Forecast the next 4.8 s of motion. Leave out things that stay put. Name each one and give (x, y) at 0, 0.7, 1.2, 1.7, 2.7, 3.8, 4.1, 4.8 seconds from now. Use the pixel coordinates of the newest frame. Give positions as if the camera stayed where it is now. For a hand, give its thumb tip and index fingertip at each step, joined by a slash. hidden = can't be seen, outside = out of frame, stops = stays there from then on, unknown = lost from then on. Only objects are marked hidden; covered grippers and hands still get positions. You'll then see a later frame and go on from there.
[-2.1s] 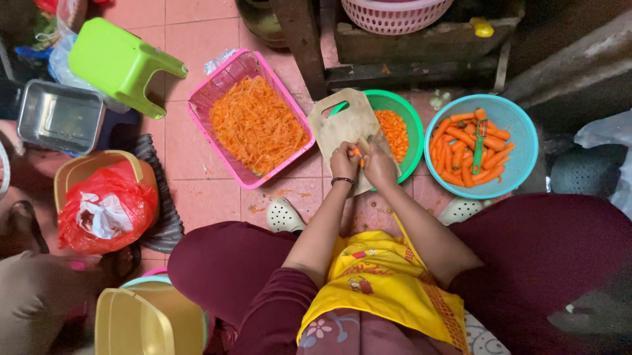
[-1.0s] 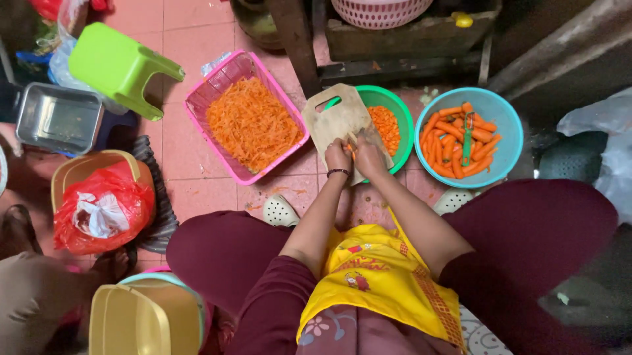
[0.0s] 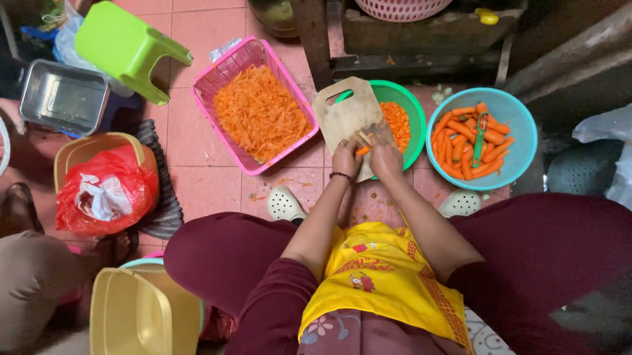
wooden-handled cleaver: (368, 139) (363, 143) (363, 142) (368, 135) (387, 138) (369, 137) (369, 139) (379, 135)
short carrot piece: (361, 151) (359, 152) (358, 150) (359, 144) (360, 130) (361, 148) (364, 150) (365, 144)
left hand: (362, 154)/(359, 150) (361, 155)/(358, 149) (357, 154)/(355, 152) (359, 150)/(355, 148) (360, 129)/(357, 125) (359, 149)/(358, 146) (359, 148)/(359, 147) (358, 143)/(359, 138)
right hand: (374, 150)/(372, 140) (369, 154)/(367, 143) (370, 154)/(368, 143) (371, 148)/(372, 140) (404, 145)/(400, 140) (373, 149)/(374, 140) (375, 151)/(374, 141) (384, 139)/(388, 131)

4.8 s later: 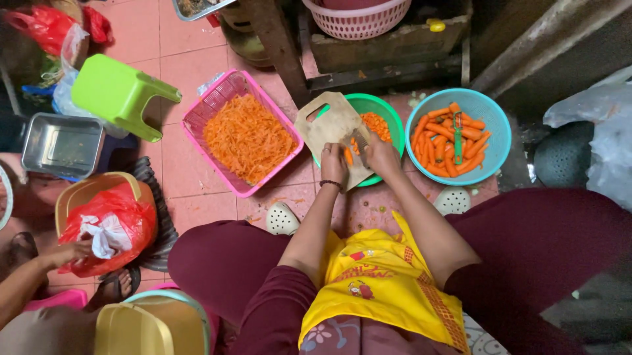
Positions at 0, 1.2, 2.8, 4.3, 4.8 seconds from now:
wooden-handled cleaver: (361, 144) (351, 148) (453, 134) (375, 167) (345, 196)
left hand: (342, 154)/(342, 149) (345, 164)/(344, 163) (337, 163)/(309, 145) (320, 164)/(339, 165) (325, 172)/(331, 167)
right hand: (367, 148)/(370, 139) (354, 161)/(356, 154) (454, 134)/(462, 134) (377, 173)/(381, 162) (358, 197)/(343, 188)

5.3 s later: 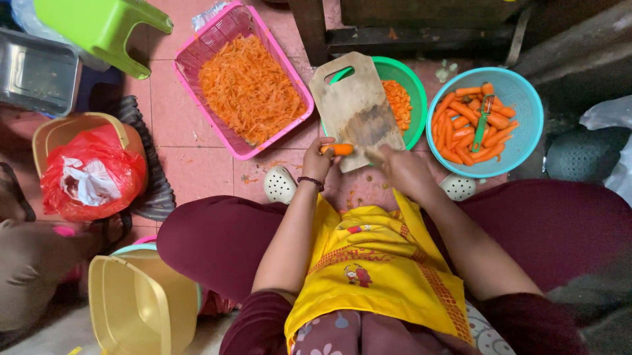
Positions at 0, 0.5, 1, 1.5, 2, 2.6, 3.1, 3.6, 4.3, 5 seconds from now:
wooden-handled cleaver: (375, 158) (376, 131) (372, 129) (379, 173) (363, 136) (368, 135) (367, 136) (362, 140) (364, 138) (360, 142)
peeled carrot: (337, 150) (357, 143) (361, 144) (350, 136) (354, 147) (352, 146) (358, 147) stops
left hand: (330, 149)/(331, 140) (358, 149)/(363, 137) (359, 150)/(366, 139) (351, 144)/(345, 129) (360, 151)/(355, 142) (357, 153)/(353, 140) (363, 150)/(359, 145) (364, 151)/(359, 147) (362, 152)/(355, 144) (357, 152)/(354, 149)
right hand: (383, 165)/(382, 158) (383, 147)/(383, 133) (377, 143)/(377, 134) (383, 181)/(383, 174) (370, 149)/(368, 140) (367, 147)/(375, 139) (375, 154)/(378, 145) (371, 159)/(370, 149) (367, 152)/(372, 147) (372, 159)/(369, 149)

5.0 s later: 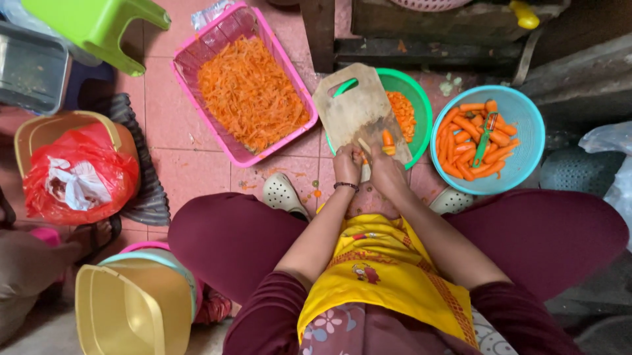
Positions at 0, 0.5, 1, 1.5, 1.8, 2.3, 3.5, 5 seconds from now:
wooden-handled cleaver: (366, 147) (373, 140) (376, 141) (369, 144) (371, 139) (369, 140) (399, 127) (369, 137)
peeled carrot: (361, 156) (363, 154) (362, 152) (365, 152) (363, 152) (363, 149) (383, 138) (363, 147)
left hand: (361, 157)/(359, 153) (362, 157)/(359, 151) (364, 159)/(360, 149) (366, 156)/(364, 147) (364, 156)/(362, 149) (362, 152)/(360, 149) (387, 147)/(385, 138) (365, 149)/(361, 146)
right hand: (378, 164)/(375, 155) (381, 156)/(384, 143) (386, 157)/(385, 144) (384, 159)/(378, 150) (383, 160)/(380, 149) (379, 155)/(376, 146) (405, 138)/(413, 125) (380, 156)/(377, 143)

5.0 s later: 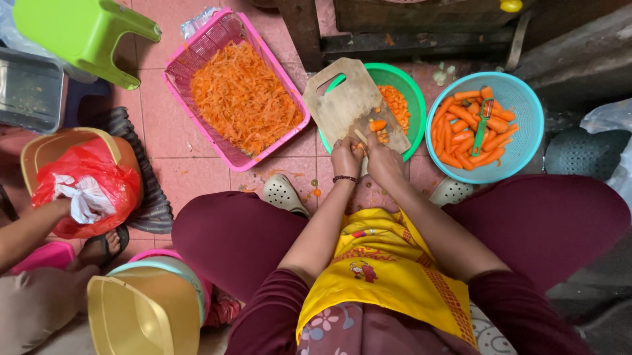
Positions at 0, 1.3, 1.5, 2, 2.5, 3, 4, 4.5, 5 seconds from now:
wooden-handled cleaver: (362, 137) (403, 130) (393, 133) (387, 140) (369, 138) (366, 138) stops
peeled carrot: (358, 147) (375, 142) (367, 145) (364, 145) (356, 147) (360, 146) (362, 150) (361, 151) hidden
right hand: (374, 155)/(371, 142) (408, 141)/(412, 130) (400, 146)/(401, 132) (398, 150)/(396, 146) (382, 152)/(380, 142) (379, 154)/(376, 146) stops

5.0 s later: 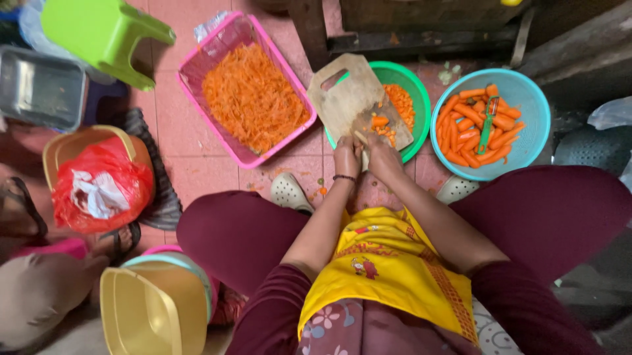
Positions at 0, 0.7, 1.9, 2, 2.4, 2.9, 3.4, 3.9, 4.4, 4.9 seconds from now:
wooden-handled cleaver: (362, 137) (371, 150) (364, 131) (359, 132) (354, 137) (362, 130) (353, 139) (363, 140) (370, 137) (360, 136)
cut carrot chunk: (379, 121) (386, 118) (357, 144) (356, 144) (350, 146) (354, 147) stops
left hand: (362, 148)/(358, 148) (380, 124)/(383, 113) (361, 147)/(354, 142) (360, 148)/(353, 144) (359, 149)/(352, 146) (357, 152)/(359, 149) (354, 149)/(342, 138) (353, 150)/(354, 138) (355, 152)/(353, 144) (361, 151)/(356, 145)
right hand: (376, 154)/(371, 143) (386, 156)/(383, 148) (376, 149)/(374, 138) (371, 149)/(368, 140) (371, 149)/(365, 144) (370, 146)/(372, 135) (375, 149)/(363, 142) (379, 148)/(371, 141) (381, 147)/(380, 139) (375, 152)/(373, 144)

